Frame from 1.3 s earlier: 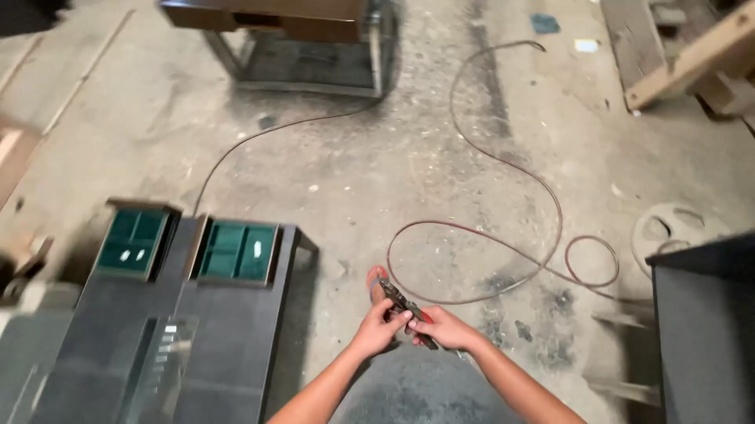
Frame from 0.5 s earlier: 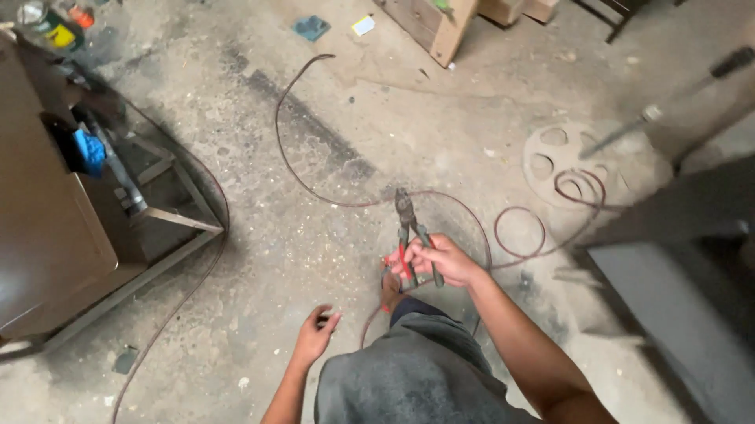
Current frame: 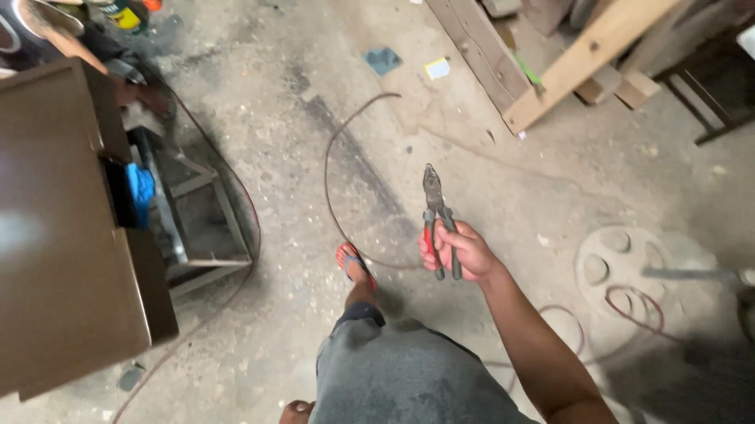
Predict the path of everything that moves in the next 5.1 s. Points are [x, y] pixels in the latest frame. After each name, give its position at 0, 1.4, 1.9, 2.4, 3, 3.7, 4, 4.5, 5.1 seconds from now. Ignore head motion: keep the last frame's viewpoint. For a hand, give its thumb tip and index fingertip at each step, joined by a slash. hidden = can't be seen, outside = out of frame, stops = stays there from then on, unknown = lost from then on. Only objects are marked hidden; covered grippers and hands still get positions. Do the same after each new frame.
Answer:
red and black handled pliers: [435, 206] outside outside outside hidden hidden outside outside outside
left hand: [317, 400]/[312, 407] outside outside outside outside outside outside outside outside
right hand: [437, 228]/[441, 247] outside outside outside outside outside outside outside outside

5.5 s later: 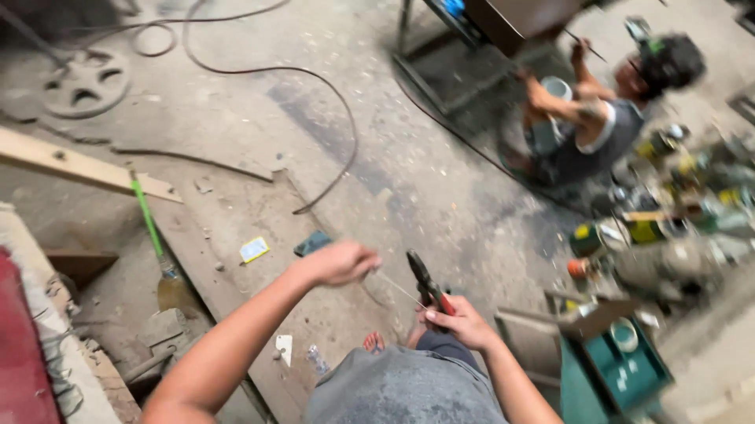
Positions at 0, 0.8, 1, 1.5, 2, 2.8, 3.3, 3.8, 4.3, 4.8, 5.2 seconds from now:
red and black handled pliers: [427, 286] outside outside outside outside outside outside outside outside outside outside
long thin metal wire: [399, 289] [391, 107] [385, 58] outside outside outside outside outside outside outside outside
left hand: [379, 264]/[374, 271] [308, 105]/[312, 116] [281, 63]/[290, 66] outside outside outside outside outside outside outside outside
right hand: [422, 312]/[424, 320] [379, 75]/[383, 77] [357, 27]/[357, 21] outside outside outside outside outside outside outside outside

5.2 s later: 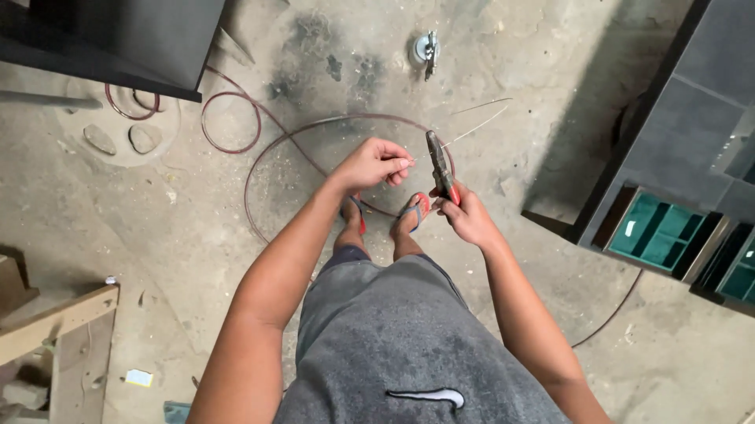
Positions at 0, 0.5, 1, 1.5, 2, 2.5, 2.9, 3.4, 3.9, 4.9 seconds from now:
red and black handled pliers: [441, 167] [442, 148] [410, 129] [389, 117] [372, 107] [381, 133] [381, 139] stops
long thin metal wire: [490, 118] [485, 99] [440, 87] [355, 146] stops
metal paint spray gun: [425, 51] [425, 51] [425, 51] [425, 51] [425, 51] [425, 51] [425, 51] [425, 51] [392, 91] [347, 141]
left hand: [408, 163]/[412, 161] [414, 146]/[417, 144] [394, 133]/[398, 136] [370, 119]/[373, 118] [355, 104]/[357, 101] [353, 116]/[353, 118] [332, 110]/[335, 107] [305, 114]/[307, 112] [336, 90]/[340, 95] [344, 119]/[337, 124]
right hand: [435, 200]/[433, 200] [439, 174]/[437, 180] [417, 151]/[420, 151] [392, 132]/[395, 128] [376, 124]/[377, 121] [388, 147]/[392, 143] [386, 143]/[390, 137] [423, 78]/[435, 74] [405, 89]/[405, 97] [377, 133]/[382, 143]

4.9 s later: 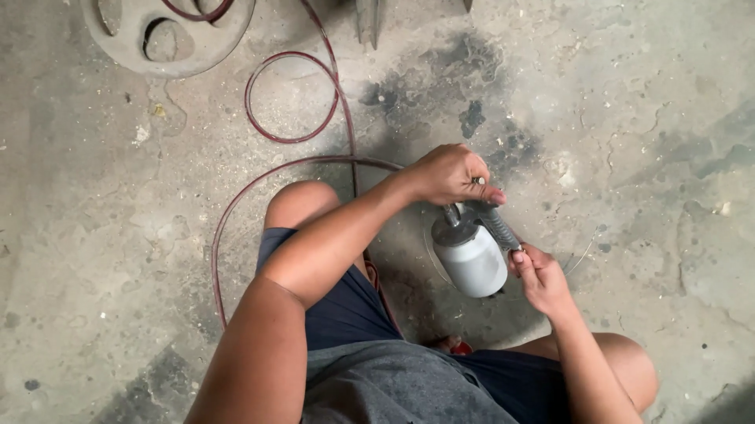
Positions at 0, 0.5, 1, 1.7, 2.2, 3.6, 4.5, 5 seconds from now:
red and black handled pliers: [486, 261] [486, 261] [486, 261] [457, 228] [434, 218] [438, 232] [426, 246] [492, 246]
metal paint spray gun: [467, 236] [463, 228] [471, 216] [412, 193] [402, 184] [411, 201] [405, 192] [407, 200]
left hand: [503, 197]/[471, 195] [510, 211]/[472, 197] [504, 204]/[461, 181] [421, 185]/[397, 173] [410, 170]/[379, 161] [433, 199]/[403, 188] [422, 182]/[396, 172] [436, 196]/[411, 179]
right hand: [516, 252]/[510, 271] [503, 254]/[509, 264] [502, 238]/[503, 225] [452, 251]/[459, 250] [431, 235]/[421, 228] [443, 242]/[433, 242] [435, 261]/[438, 246] [441, 205]/[440, 194]

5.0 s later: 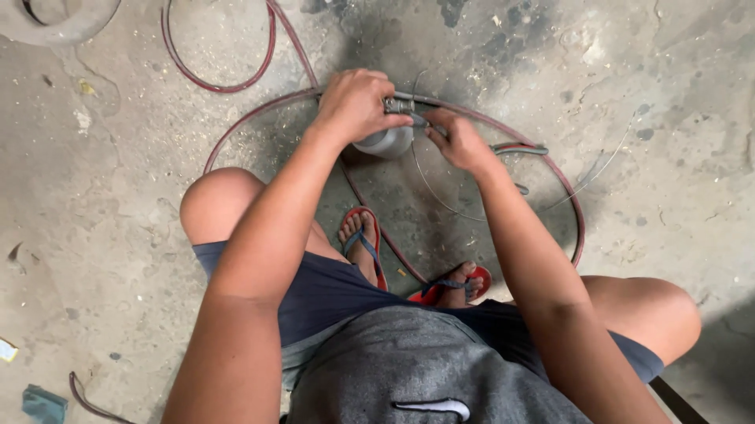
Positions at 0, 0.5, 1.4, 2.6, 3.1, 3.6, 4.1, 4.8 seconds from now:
metal paint spray gun: [387, 130] [385, 129] [387, 117] outside [396, 18] stops
long dark red air hose: [222, 139] [222, 139] [222, 139] [222, 139] [222, 139] [221, 273] [160, 233] [284, 206]
small metal fitting nut: [427, 125] [427, 124] [466, 143] [546, 175] hidden hidden hidden hidden
left hand: [413, 123]/[379, 109] [412, 123]/[378, 107] [395, 109]/[372, 103] [403, 40]/[409, 50] [153, 162]/[164, 184] [249, 275]/[247, 278] [199, 233]/[197, 215] [255, 340]/[262, 342]
right hand: [427, 129]/[424, 115] [418, 137]/[435, 122] [455, 147]/[472, 141] [546, 175]/[547, 173] [534, 171]/[530, 176] [517, 187]/[523, 193] [488, 171]/[490, 167] [417, 185]/[416, 184]

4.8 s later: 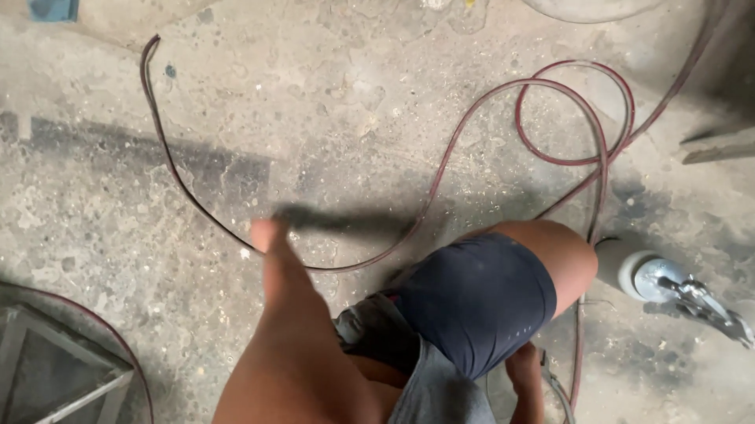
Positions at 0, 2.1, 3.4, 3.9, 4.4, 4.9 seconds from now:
red and black handled pliers: [552, 383] [552, 383] [552, 383] [545, 384] outside outside
long dark red air hose: [425, 210] [463, 207] [570, 347] [599, 388] [616, 394] [611, 396]
right hand: [513, 337]/[509, 333] [482, 226]/[470, 245] [508, 374]/[510, 371] [547, 402]/[561, 391] outside outside

